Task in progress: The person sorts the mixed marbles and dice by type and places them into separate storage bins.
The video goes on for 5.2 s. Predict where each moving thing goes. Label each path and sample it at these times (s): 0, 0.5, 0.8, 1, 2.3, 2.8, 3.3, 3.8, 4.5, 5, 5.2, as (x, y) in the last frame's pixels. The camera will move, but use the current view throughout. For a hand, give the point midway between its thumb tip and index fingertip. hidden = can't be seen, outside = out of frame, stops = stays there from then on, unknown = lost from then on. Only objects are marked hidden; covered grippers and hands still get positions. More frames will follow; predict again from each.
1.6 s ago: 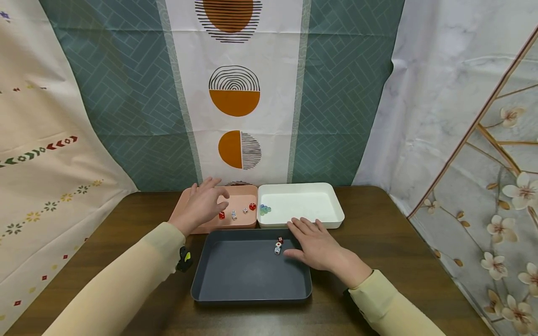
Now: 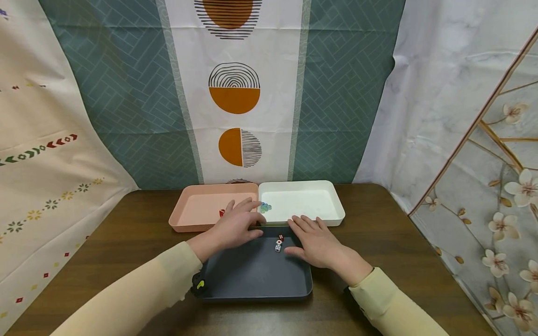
small white die: (277, 248) (277, 248) (277, 248) (277, 248) (273, 251) (274, 251) (274, 250) (273, 245) (252, 218) (241, 209) (237, 208)
left hand: (261, 230) (269, 241) (272, 245) (273, 247) (272, 255) unknown

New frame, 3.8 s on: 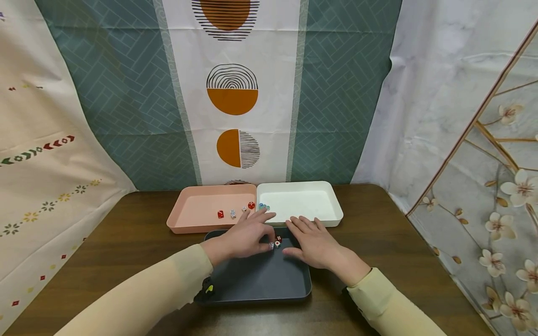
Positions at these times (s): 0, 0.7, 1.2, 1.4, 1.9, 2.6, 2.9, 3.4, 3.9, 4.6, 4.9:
small white die: (272, 245) (250, 219) (239, 210) (235, 209) (229, 206) (223, 205) (220, 203) (213, 202) (212, 202) hidden hidden
left hand: (270, 247) (249, 223) (234, 214) (231, 212) (226, 209) (218, 206) (216, 205) (209, 204) (207, 205) (210, 202) (214, 204)

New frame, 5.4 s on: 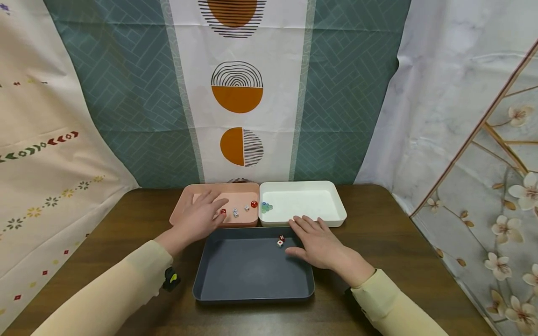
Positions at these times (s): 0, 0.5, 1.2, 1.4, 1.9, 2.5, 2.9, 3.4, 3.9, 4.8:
left hand: (223, 208) (226, 219) (225, 230) stops
right hand: (286, 236) (285, 237) (284, 237) (284, 237) (284, 237) (284, 236) (282, 237) (274, 242) stops

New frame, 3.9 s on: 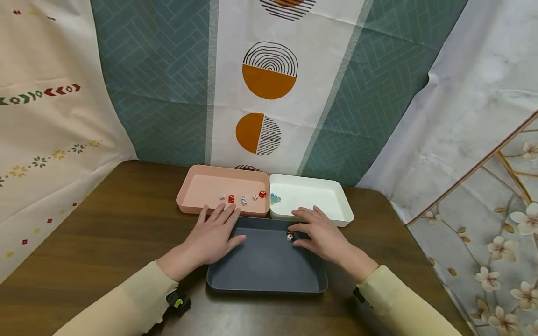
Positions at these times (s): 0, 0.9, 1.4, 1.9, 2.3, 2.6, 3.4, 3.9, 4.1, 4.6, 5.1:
white die with red pip: (289, 237) (290, 237) (285, 234) (280, 223) (274, 215) (269, 208) (256, 190) (251, 185) (250, 184) (247, 183) (248, 196)
right hand: (290, 239) (288, 239) (283, 237) (279, 227) (274, 219) (268, 211) (255, 193) (250, 188) (249, 187) stops

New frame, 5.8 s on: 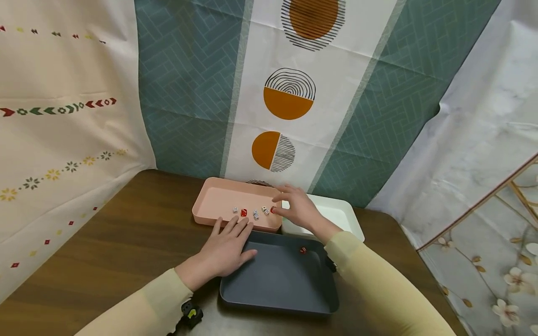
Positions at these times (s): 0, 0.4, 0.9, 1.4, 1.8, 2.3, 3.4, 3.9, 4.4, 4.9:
red die: (303, 250) (303, 250) (303, 250) (303, 250) (303, 250) (303, 250) (303, 251) (303, 252) (301, 242) (295, 229)
right hand: (270, 206) (275, 212) (287, 225) (296, 238) (301, 247) (306, 253) (300, 257) (301, 257) (300, 246) (294, 233)

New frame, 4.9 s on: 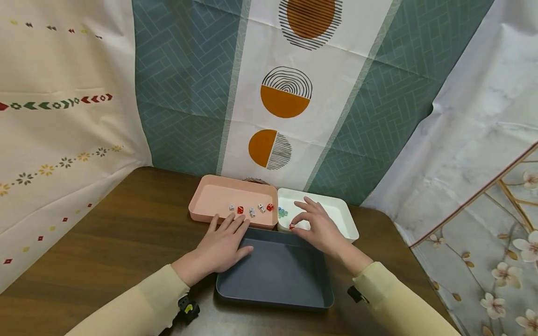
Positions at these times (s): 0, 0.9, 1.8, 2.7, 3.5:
red die: (292, 226) (276, 210) (267, 205) (269, 221) (269, 221)
right hand: (291, 230) (275, 214) (266, 209) (265, 205) unknown

